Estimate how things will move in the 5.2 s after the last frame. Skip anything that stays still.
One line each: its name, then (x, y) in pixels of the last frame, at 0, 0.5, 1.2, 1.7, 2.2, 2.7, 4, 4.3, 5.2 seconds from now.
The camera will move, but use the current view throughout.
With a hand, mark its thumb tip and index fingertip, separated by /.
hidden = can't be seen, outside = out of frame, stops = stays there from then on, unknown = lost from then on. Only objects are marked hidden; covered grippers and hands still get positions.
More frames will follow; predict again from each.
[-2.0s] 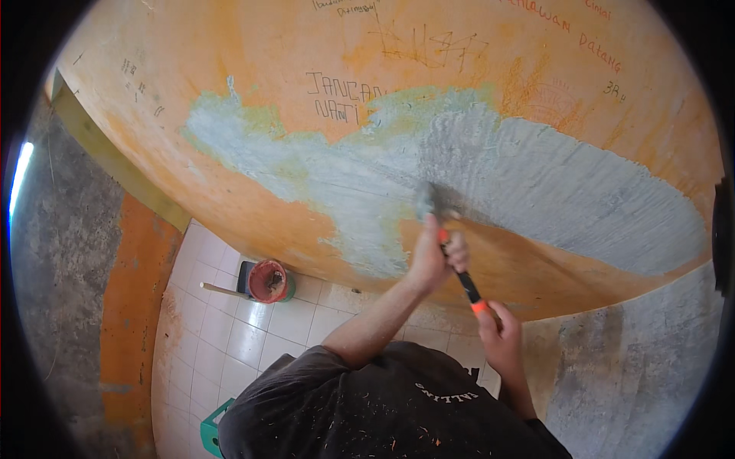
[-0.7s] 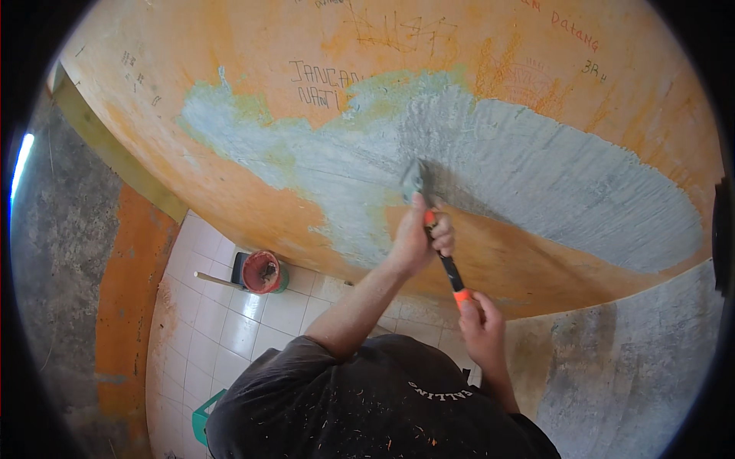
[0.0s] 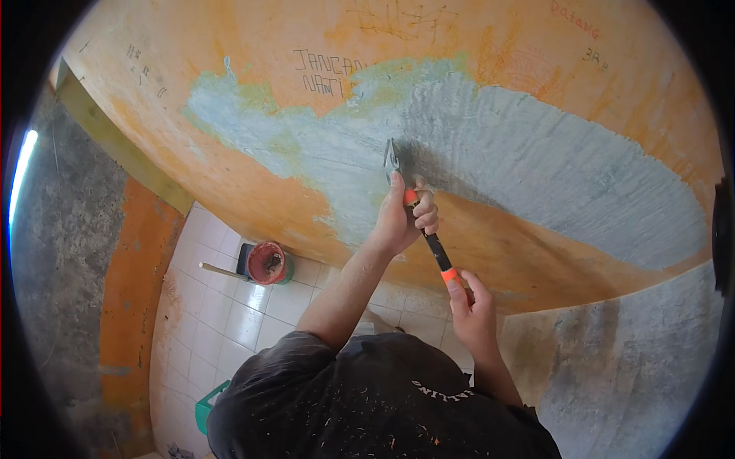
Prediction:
long paint scraper with orange and black handle: (425, 226) (435, 227) (408, 219) (388, 220) (389, 221) (378, 222) (395, 244) (389, 237) (400, 232)
left hand: (392, 174)/(424, 186) (403, 178)/(434, 190) (377, 171)/(413, 189) (355, 173)/(391, 182) (359, 172)/(396, 184) (351, 174)/(390, 178) (399, 197)/(404, 219) (402, 189)/(400, 214) (415, 185)/(408, 210)
right hand: (457, 285)/(457, 278) (464, 293)/(467, 285) (450, 282)/(452, 276) (426, 278)/(430, 274) (427, 282)/(429, 277) (411, 283)/(415, 281) (393, 281)/(377, 288) (382, 278)/(364, 284) (390, 276)/(367, 284)

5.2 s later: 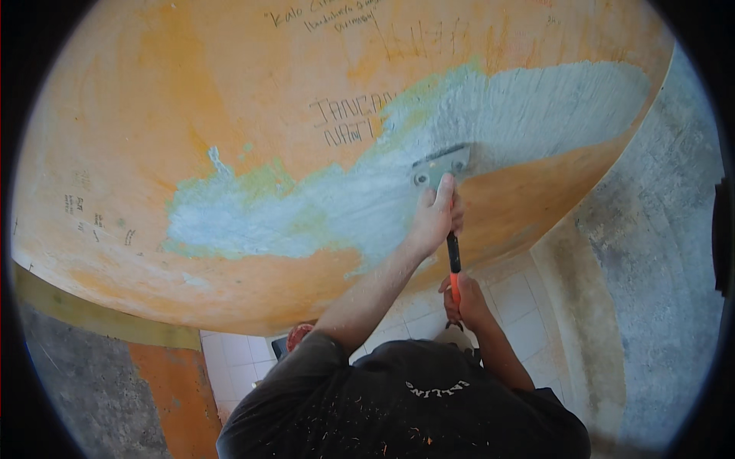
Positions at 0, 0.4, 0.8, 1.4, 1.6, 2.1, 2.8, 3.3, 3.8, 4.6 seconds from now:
long paint scraper with orange and black handle: (451, 233) (455, 230) (461, 236) (469, 214) (464, 235) (465, 219) (463, 198) (469, 193) (471, 208) (462, 225)
left hand: (446, 186)/(449, 211) (452, 177)/(454, 203) (456, 180)/(460, 207) (462, 159)/(467, 185) (458, 176)/(465, 201) (456, 163)/(465, 188) (462, 137)/(468, 160) (464, 134)/(474, 153) (464, 142)/(478, 160) (453, 156)/(468, 170)
right hand: (463, 275)/(445, 296) (469, 272)/(449, 295) (476, 272)/(458, 294) (484, 261)/(464, 284) (484, 269)/(465, 291) (480, 264)/(459, 288) (477, 248)/(453, 273) (485, 268)/(469, 256) (485, 278)/(470, 268) (483, 285)/(466, 277)

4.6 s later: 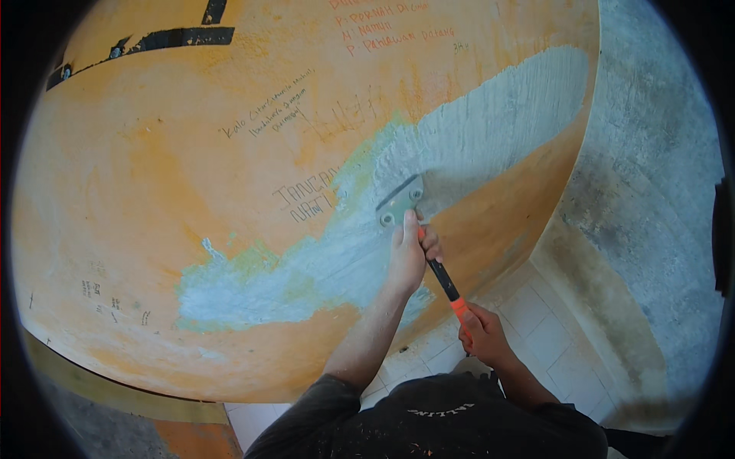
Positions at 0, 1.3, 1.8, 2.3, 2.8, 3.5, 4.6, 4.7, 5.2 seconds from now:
long paint scraper with orange and black handle: (432, 259) (437, 210) (437, 234) (442, 218) (438, 279) (426, 231) (425, 287) (421, 290) (423, 279)
left hand: (407, 202)/(425, 209) (411, 151)/(430, 163) (406, 174)/(427, 179) (408, 155)/(425, 177) (407, 238)/(425, 252) (390, 173)/(411, 197) (401, 236)/(411, 246) (400, 238)/(409, 249) (401, 230)/(412, 238)
right hand: (467, 307)/(451, 304) (467, 280)/(449, 278) (470, 288)/(454, 289) (474, 273)/(461, 276) (461, 314)/(450, 310) (457, 287)/(444, 281) (445, 326)/(438, 325) (440, 331)/(433, 330) (447, 317)/(434, 317)

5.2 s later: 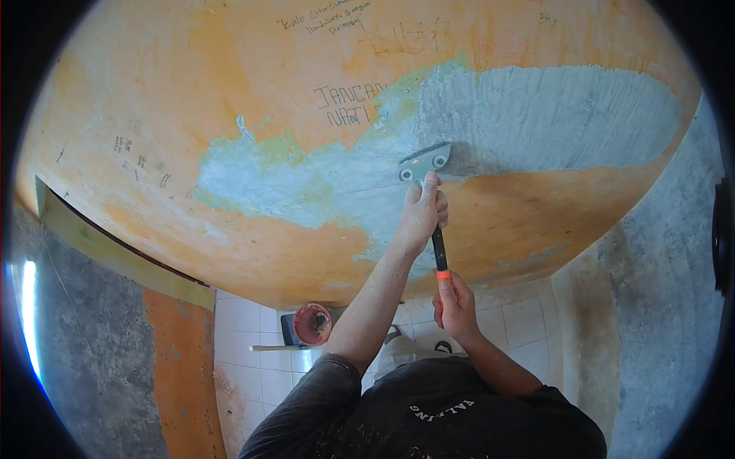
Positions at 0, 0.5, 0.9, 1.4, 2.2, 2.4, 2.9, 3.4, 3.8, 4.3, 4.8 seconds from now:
long paint scraper with orange and black handle: (436, 232) (439, 239) (431, 235) (435, 238) (431, 242) (433, 238) (433, 239) (441, 235) (440, 224) (448, 209) (442, 234)
left hand: (434, 175)/(442, 188) (432, 187)/(442, 194) (404, 185)/(438, 190) (419, 186)/(439, 199) (426, 192)/(437, 209) (430, 188)/(441, 202) (429, 188)/(441, 202) (437, 180)/(445, 200) (437, 168)/(448, 188) (441, 151)/(452, 176) (434, 177)/(447, 194)
right hand: (443, 280)/(432, 275) (452, 282)/(438, 276) (447, 281)/(432, 276) (445, 281)/(428, 282) (440, 284)/(423, 287) (439, 281)/(421, 284) (443, 278)/(426, 281) (450, 277)/(434, 283) (449, 273)/(429, 279) (455, 263)/(433, 268) (451, 280)/(435, 285)

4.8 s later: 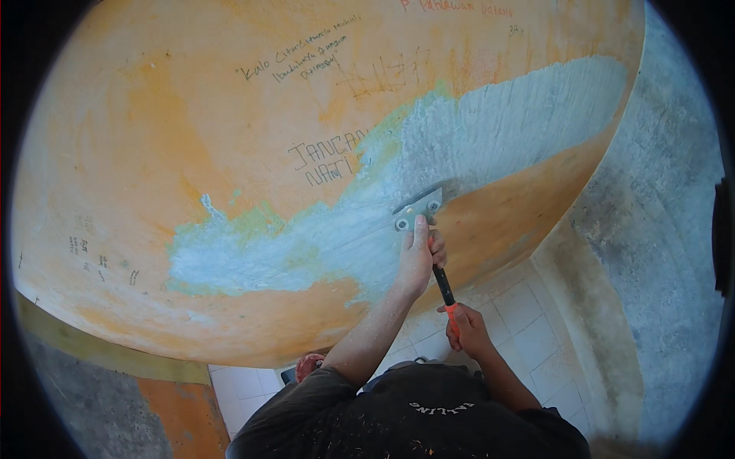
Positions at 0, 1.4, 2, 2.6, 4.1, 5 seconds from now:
long paint scraper with orange and black handle: (438, 266) (435, 261) (439, 256) (436, 255) (425, 257) (431, 265)
left hand: (418, 213)/(433, 226) (418, 209)/(434, 221) (418, 202)/(440, 212) (413, 196)/(435, 204) (412, 197)/(431, 212) (412, 204)/(428, 217)

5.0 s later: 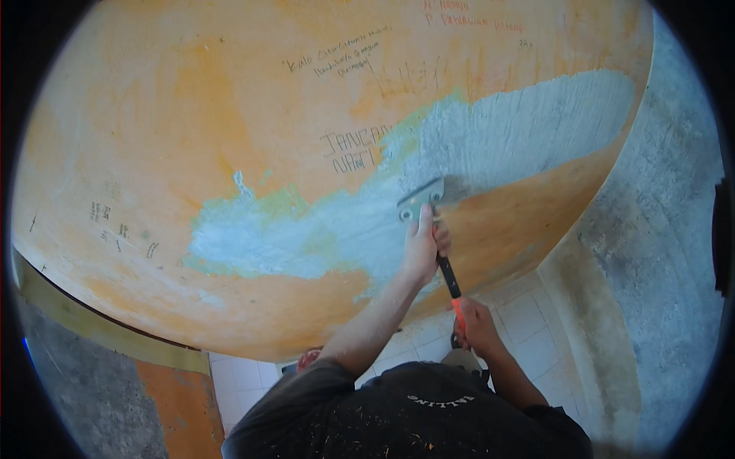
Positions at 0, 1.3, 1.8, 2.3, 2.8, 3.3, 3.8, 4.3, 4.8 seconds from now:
left hand: (427, 198)/(440, 210) (421, 218)/(438, 227) (422, 218)/(439, 231) (421, 200)/(436, 214) (416, 203)/(433, 215) (419, 197)/(435, 209) (416, 198)/(432, 210) (416, 201)/(431, 218) (421, 197)/(422, 217)

